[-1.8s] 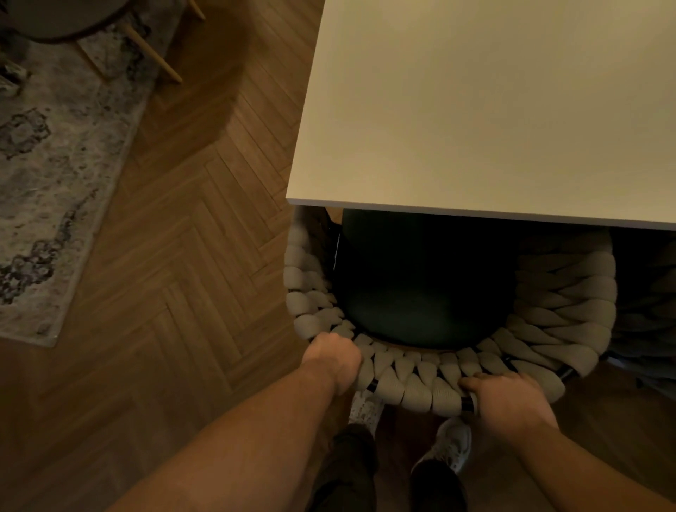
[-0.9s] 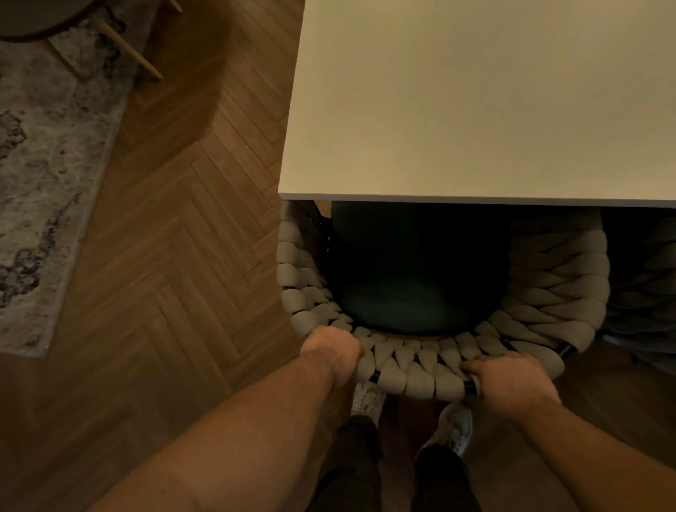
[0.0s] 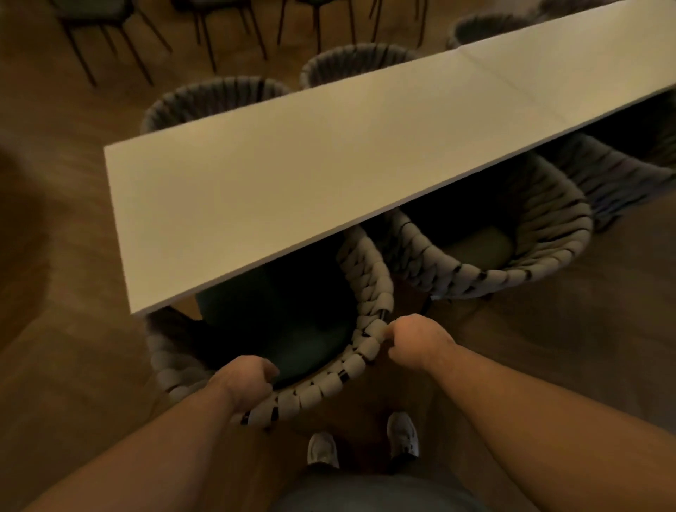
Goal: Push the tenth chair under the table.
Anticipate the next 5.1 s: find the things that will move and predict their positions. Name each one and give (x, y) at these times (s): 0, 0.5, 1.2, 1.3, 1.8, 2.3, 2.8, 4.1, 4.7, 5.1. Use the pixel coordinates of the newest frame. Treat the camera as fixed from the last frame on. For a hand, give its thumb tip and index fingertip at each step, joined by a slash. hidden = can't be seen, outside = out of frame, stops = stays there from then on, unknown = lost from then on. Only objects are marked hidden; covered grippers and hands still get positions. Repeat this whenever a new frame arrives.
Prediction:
woven gray chair with olive-gray seat: (486, 232) (486, 232) (486, 232) (486, 232) (479, 231) (475, 239) (472, 245) (506, 223) (509, 219) (525, 210)
left hand: (263, 387)/(275, 371) (341, 316)/(351, 296) (525, 292)/(522, 267) (520, 283)/(517, 261) (516, 267)/(503, 248) (526, 284)/(507, 271) (513, 283)/(503, 272) (535, 260)/(530, 250) (537, 260)/(533, 251) (560, 255)/(547, 251)
right hand: (396, 348)/(387, 341) (489, 316)/(476, 295) (650, 298)/(625, 273) (639, 287)/(613, 266) (604, 246)/(579, 234) (594, 245)/(566, 242) (576, 248)/(564, 249) (597, 231)/(595, 232) (597, 230)/(587, 229) (626, 229)/(599, 217)

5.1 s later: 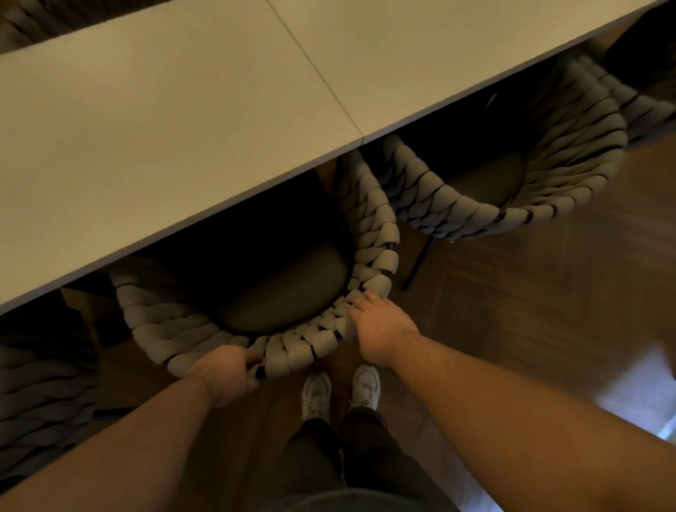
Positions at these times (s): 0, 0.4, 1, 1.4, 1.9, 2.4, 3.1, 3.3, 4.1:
woven gray chair with olive-gray seat: (269, 280) (358, 217) stops
woven gray chair with olive-gray seat: (502, 158) (502, 158) (502, 158) (502, 158) (499, 149) (491, 168) (493, 169) (485, 174) (476, 174)
left hand: (258, 378)/(266, 357) (292, 329)/(300, 306) (516, 284)/(516, 230) (582, 264)/(569, 210) (555, 219)/(537, 183) (541, 232)/(510, 206) (502, 228)/(497, 227) (498, 233)/(489, 232) (502, 236)/(492, 227)
right hand: (369, 333)/(351, 303) (442, 324)/(433, 289) outside outside (648, 206)/(629, 172) (610, 188)/(577, 170) (570, 199)/(546, 197) (563, 198)/(534, 193) (566, 201)/(545, 196)

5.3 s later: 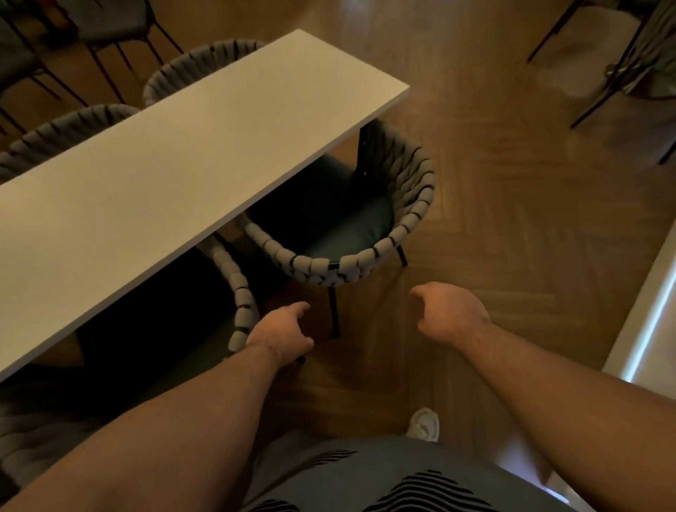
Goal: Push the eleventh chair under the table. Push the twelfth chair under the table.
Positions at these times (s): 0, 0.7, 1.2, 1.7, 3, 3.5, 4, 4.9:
woven gray chair with green seat: (340, 211) (340, 224) (339, 241) (338, 242) (353, 236) (348, 237) (348, 230) (369, 239)
left hand: (309, 338)/(309, 297) (353, 272)/(342, 239) (373, 269)/(365, 255) (365, 262)/(364, 253) (388, 235)/(389, 222) (387, 236)/(387, 225) (393, 238)/(389, 231) (463, 62)/(447, 62)
right hand: (421, 315)/(408, 292) (417, 232)/(398, 215) (421, 214)/(403, 209) (428, 212)/(408, 220) (448, 192)/(428, 196) (448, 195)/(428, 199) (452, 187)/(434, 186) (538, 34)/(521, 25)

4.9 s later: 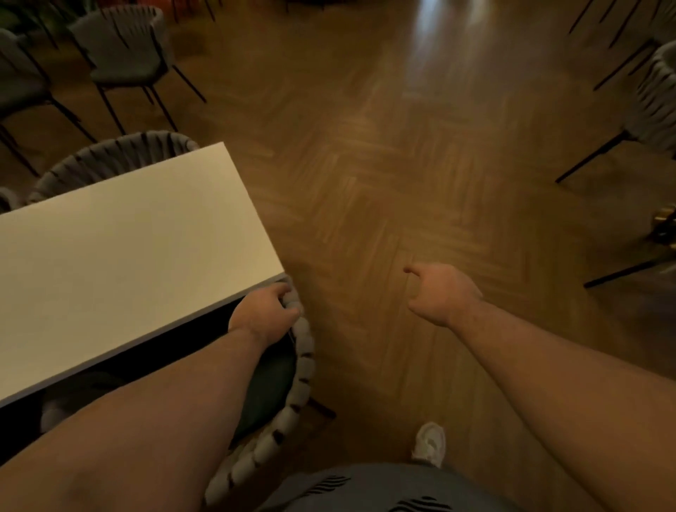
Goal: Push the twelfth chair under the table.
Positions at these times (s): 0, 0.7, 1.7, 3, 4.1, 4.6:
woven gray chair with gray seat: (111, 162) (111, 162) (111, 162) (111, 162) (129, 173) (131, 177)
left hand: (301, 301)/(293, 283) (300, 181)/(279, 173) (239, 77)/(222, 84) (139, 90)/(123, 107) (161, 132)/(170, 152) (172, 137)/(174, 143)
right hand: (415, 296)/(408, 262) (379, 155)/(368, 133) (288, 44)/(270, 38) (126, 57)/(104, 62) (115, 129)/(114, 152) (114, 145)/(126, 155)

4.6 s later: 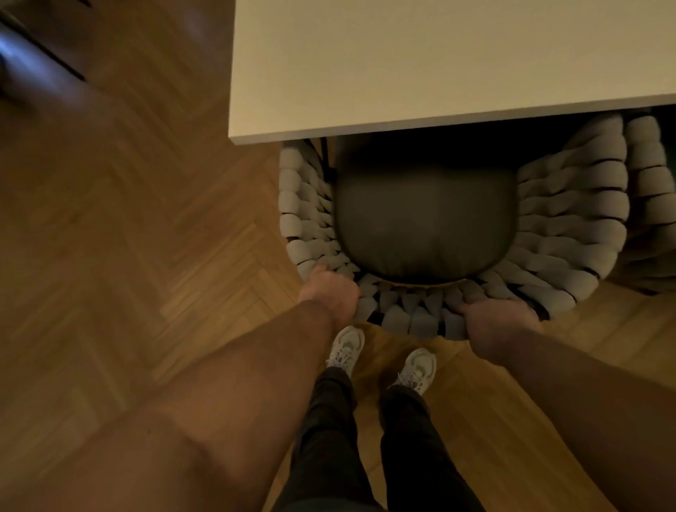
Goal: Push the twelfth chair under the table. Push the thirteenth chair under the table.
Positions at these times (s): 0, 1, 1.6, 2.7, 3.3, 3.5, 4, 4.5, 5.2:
woven gray chair with gray seat: (438, 227) (404, 230) (396, 225) (377, 208) stops
woven gray chair with teal seat: (650, 201) (650, 201) (650, 201) (650, 201) (650, 201) (650, 201) outside outside outside
left hand: (340, 304)/(344, 304) (311, 304)/(316, 299) (303, 300)/(324, 289) (400, 258)/(420, 216) outside outside outside outside outside
right hand: (467, 323)/(446, 305) (428, 317)/(409, 299) (430, 329)/(420, 299) outside outside outside outside outside outside

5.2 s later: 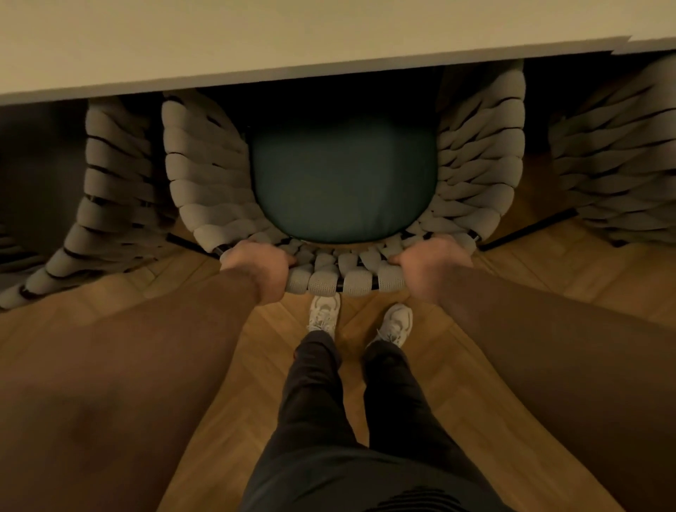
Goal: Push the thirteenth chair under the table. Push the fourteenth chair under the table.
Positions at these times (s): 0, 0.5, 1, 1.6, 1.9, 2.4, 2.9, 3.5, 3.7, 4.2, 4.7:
woven gray chair with teal seat: (345, 185) (366, 203) (377, 192) (385, 195) (384, 184) (391, 188) (394, 180) (397, 177) (401, 174) (413, 172) (413, 172)
left hand: (274, 277)/(293, 265) (310, 296)/(336, 281) (329, 283)/(353, 266) (337, 290)/(361, 270) (336, 275)/(360, 258) (335, 278)/(359, 265) (345, 270)/(367, 257) (341, 269)/(359, 258) (337, 280)/(350, 267) (385, 274)/(394, 258) (645, 286)/(648, 270)
right hand: (412, 268)/(397, 261) (445, 296)/(429, 291) (464, 278)/(450, 274) (473, 286)/(458, 279) (468, 268)/(454, 267) (471, 276)/(459, 277) (472, 265)/(459, 264) (471, 275)/(463, 264) (480, 283)/(469, 255) (563, 327)/(540, 287) outside

